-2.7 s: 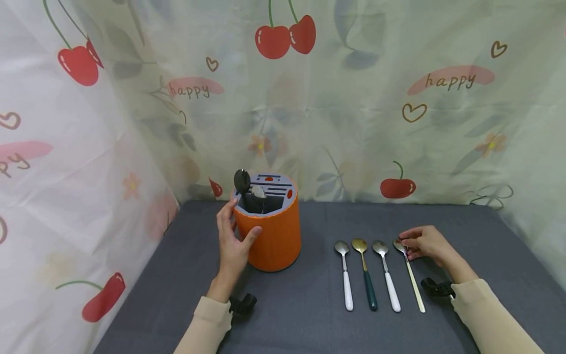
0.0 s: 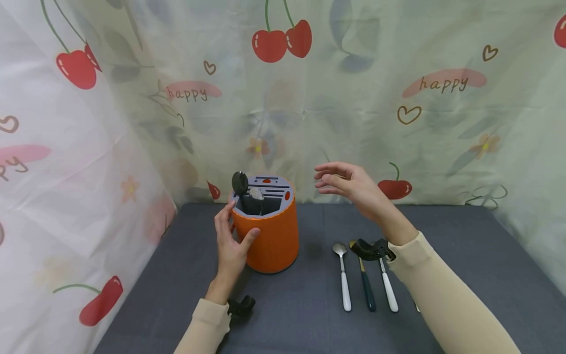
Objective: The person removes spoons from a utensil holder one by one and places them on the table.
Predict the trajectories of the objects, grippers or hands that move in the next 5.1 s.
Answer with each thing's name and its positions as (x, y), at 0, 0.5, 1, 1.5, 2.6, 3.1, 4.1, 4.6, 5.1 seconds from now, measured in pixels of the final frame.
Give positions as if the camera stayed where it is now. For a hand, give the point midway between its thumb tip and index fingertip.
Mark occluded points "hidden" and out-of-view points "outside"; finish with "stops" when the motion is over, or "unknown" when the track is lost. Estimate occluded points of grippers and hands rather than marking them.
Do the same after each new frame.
all-silver metal spoon: (256, 195) (256, 195) (256, 195) (256, 195) (255, 195) (253, 195) (276, 178) (291, 169) (308, 162)
right hand: (317, 174) (300, 175) (286, 179) (272, 183) (253, 192) (253, 193) (277, 160) (295, 145) (316, 134)

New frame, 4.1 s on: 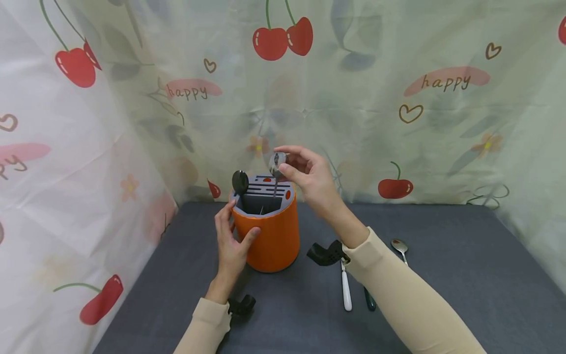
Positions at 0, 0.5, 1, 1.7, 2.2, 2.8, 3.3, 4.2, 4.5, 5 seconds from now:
all-silver metal spoon: (277, 177) (291, 169) (309, 161) (336, 171) (344, 184) (364, 192) (384, 205) (416, 236) (420, 248) (430, 263)
right hand: (278, 159) (296, 144) (317, 133) (339, 144) (346, 158) (361, 168) (377, 178) (402, 201) (401, 211) (410, 228)

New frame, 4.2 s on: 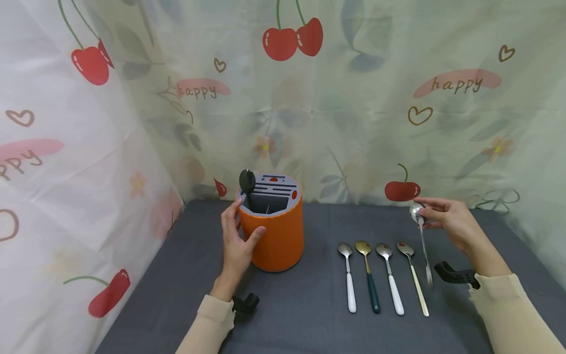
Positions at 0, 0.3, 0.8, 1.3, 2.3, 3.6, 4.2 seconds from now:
all-silver metal spoon: (423, 239) (425, 251) (436, 267) (435, 272) (437, 277) (436, 276) (439, 272)
right hand: (410, 204) (408, 214) (417, 231) (417, 237) (419, 242) (424, 238) (406, 201)

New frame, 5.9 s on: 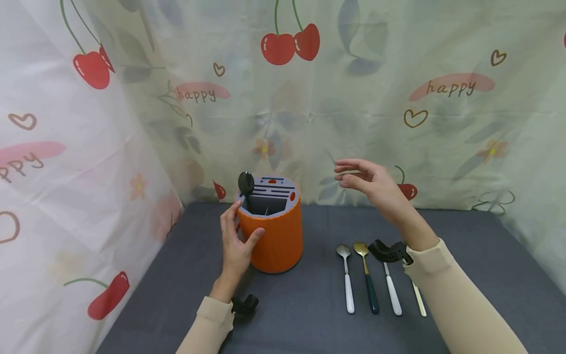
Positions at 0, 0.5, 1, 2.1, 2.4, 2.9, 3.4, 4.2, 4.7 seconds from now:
black spoon: (247, 189) (247, 189) (247, 189) (247, 189) (244, 191) (247, 196) (249, 198) (271, 182) (307, 166)
right hand: (337, 171) (308, 173) (285, 175) (252, 179) (246, 183) (245, 189) (249, 188) (279, 156) (320, 135)

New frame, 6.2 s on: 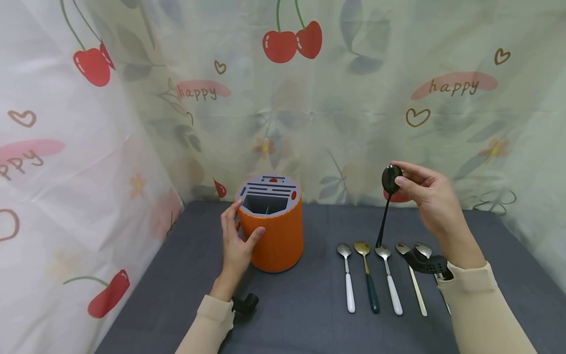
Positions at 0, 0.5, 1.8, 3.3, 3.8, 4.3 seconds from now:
black spoon: (387, 204) (423, 219) (457, 265) hidden hidden (455, 271)
right hand: (389, 171) (421, 181) (434, 224) unknown

